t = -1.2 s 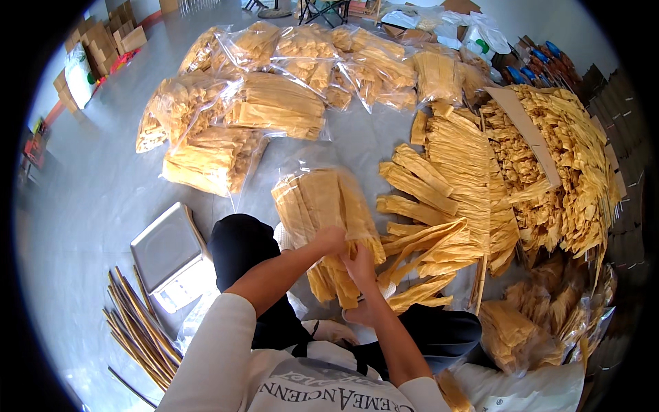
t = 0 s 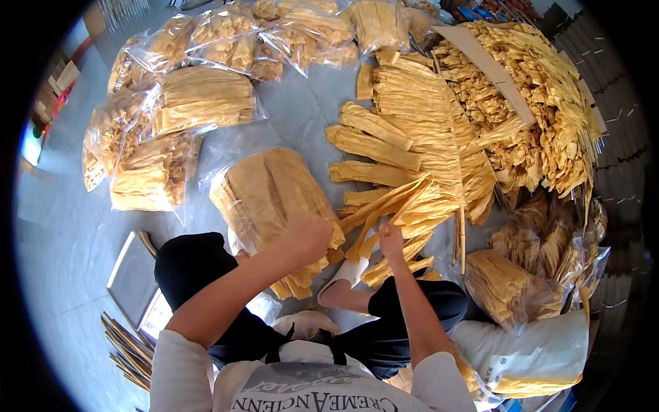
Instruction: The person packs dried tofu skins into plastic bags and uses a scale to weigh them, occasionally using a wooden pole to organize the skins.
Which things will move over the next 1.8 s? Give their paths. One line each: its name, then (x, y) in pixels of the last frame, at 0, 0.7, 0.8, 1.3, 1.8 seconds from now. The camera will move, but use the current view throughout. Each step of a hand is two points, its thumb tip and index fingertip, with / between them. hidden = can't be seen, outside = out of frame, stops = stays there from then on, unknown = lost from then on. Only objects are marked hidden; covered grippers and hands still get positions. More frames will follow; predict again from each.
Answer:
long folded dried tofu skin strip: (391, 208) (389, 204) (389, 206) (400, 239) (408, 255)
left hand: (314, 243)/(315, 240) (332, 225)/(335, 218) (335, 224)/(337, 219) (346, 221)/(345, 221) (362, 230)/(362, 228)
right hand: (382, 229)/(384, 222) (386, 214)/(392, 206) (389, 215)/(394, 208) (399, 257)/(407, 244) (417, 265)/(438, 243)

